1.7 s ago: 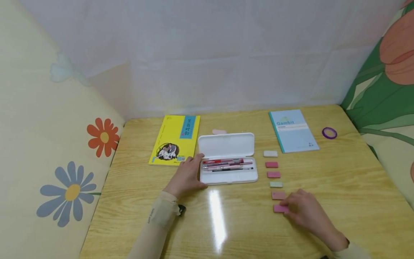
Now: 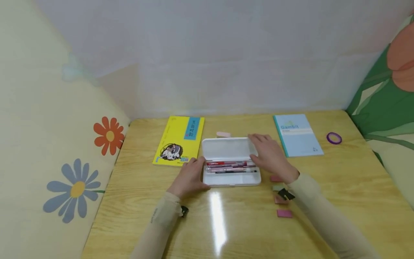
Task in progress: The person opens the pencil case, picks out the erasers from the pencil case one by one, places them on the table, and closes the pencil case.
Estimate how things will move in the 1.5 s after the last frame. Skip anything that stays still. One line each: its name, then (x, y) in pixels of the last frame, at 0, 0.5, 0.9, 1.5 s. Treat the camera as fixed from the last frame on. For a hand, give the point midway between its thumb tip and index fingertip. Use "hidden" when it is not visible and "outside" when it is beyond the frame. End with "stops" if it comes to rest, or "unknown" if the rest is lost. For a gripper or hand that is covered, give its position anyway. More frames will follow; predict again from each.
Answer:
right hand: (236, 145) (239, 161) (238, 177) (237, 176)

